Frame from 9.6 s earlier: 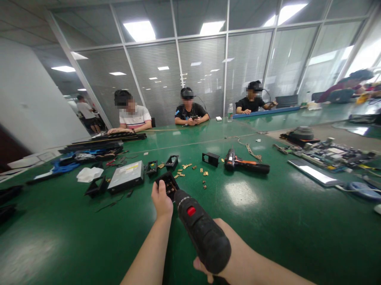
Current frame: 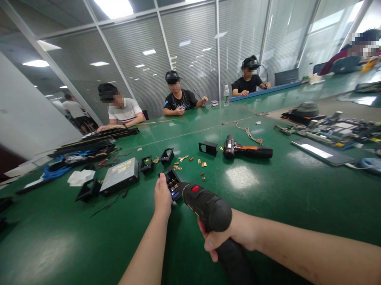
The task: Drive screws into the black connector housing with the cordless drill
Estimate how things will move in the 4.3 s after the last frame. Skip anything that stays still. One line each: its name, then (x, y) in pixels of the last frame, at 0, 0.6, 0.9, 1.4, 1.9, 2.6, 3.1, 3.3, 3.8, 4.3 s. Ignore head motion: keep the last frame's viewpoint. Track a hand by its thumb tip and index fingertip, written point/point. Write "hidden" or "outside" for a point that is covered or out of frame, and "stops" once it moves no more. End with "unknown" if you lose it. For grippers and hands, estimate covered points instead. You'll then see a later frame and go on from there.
black cordless drill with red switch: (208, 206) (196, 216) (193, 219) stops
left hand: (162, 174)/(170, 177) (169, 175)/(170, 176) (171, 175)/(171, 179) (171, 176)/(172, 180) (172, 176)/(171, 181) (172, 185)/(171, 181) (173, 184)/(172, 179) (173, 183)/(172, 180) (172, 177)/(171, 178) (167, 172)/(171, 175)
right hand: (207, 258)/(206, 234) (195, 276)/(200, 248) (194, 284)/(195, 249) (196, 284)/(193, 247) (197, 280)/(196, 247) (200, 281)/(198, 246) (200, 280)/(200, 248) (198, 282)/(193, 247) (200, 282)/(195, 249) (200, 281)/(198, 248)

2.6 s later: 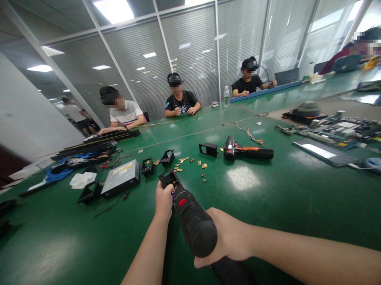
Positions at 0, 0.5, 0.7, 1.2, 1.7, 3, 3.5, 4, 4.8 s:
black cordless drill with red switch: (193, 221) (193, 221) (191, 221) (192, 221) (193, 220) (197, 220) (198, 217) (201, 214) (202, 215)
left hand: (173, 187)/(172, 183) (174, 186)/(172, 181) (174, 185)/(172, 182) (172, 179)/(171, 180) (167, 174)/(172, 177) stops
right hand: outside/(198, 250) (200, 284)/(200, 252) outside/(193, 251) outside/(196, 253) outside/(198, 252) (201, 284)/(201, 248) (199, 282)/(200, 249) (205, 276)/(201, 244) (205, 274)/(200, 241)

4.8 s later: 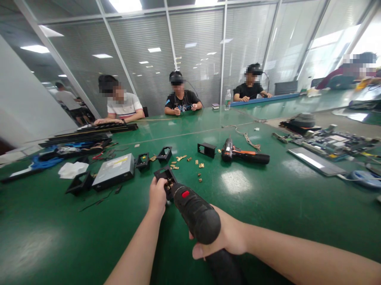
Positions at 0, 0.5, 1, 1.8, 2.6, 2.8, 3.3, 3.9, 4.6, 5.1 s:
left hand: (166, 179)/(167, 177) (167, 184)/(166, 181) (168, 184)/(166, 180) (168, 186)/(166, 180) (168, 186)/(166, 179) (168, 187)/(166, 179) (169, 182)/(166, 179) (170, 185)/(167, 177) (167, 175)/(168, 175) (167, 176)/(168, 174)
right hand: (196, 272)/(193, 239) (195, 275)/(195, 244) (196, 277)/(195, 243) (190, 280)/(195, 244) (191, 279)/(192, 247) (194, 272)/(198, 241) (194, 268)/(197, 241) (192, 268)/(198, 244) (193, 271)/(198, 244) (191, 266)/(193, 234)

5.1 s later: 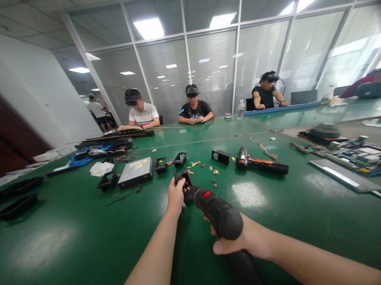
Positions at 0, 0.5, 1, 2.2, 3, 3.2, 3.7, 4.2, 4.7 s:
black cordless drill with red switch: (220, 213) (233, 194) (231, 197) (229, 200) (226, 202) (228, 198) (231, 193) (230, 192) (233, 185)
left hand: (185, 178)/(185, 177) (184, 183)/(183, 179) (181, 175)/(183, 177) (184, 189)/(183, 181) (184, 189)/(183, 180) (184, 189)/(183, 179) (182, 174)/(183, 175) (180, 169)/(185, 172) (181, 177)/(185, 172)
right hand: (215, 259)/(213, 232) (229, 212)/(218, 197) (222, 211)/(220, 200) (227, 226)/(225, 215) (229, 231)/(229, 218) (230, 226)/(228, 215) (233, 223)/(227, 208) (237, 218)/(226, 205) (234, 206)/(223, 199)

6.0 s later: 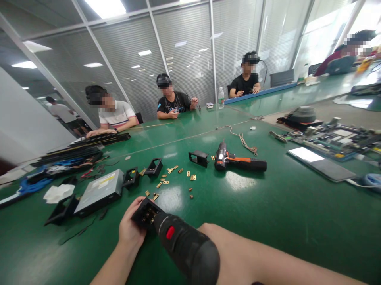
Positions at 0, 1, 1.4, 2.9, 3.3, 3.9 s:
black cordless drill with red switch: (188, 249) (206, 212) (201, 213) (205, 220) stops
black connector housing: (148, 215) (151, 208) stops
right hand: outside/(206, 277) (207, 218)/(195, 228) (204, 226)/(193, 224) (205, 243)/(191, 237) unknown

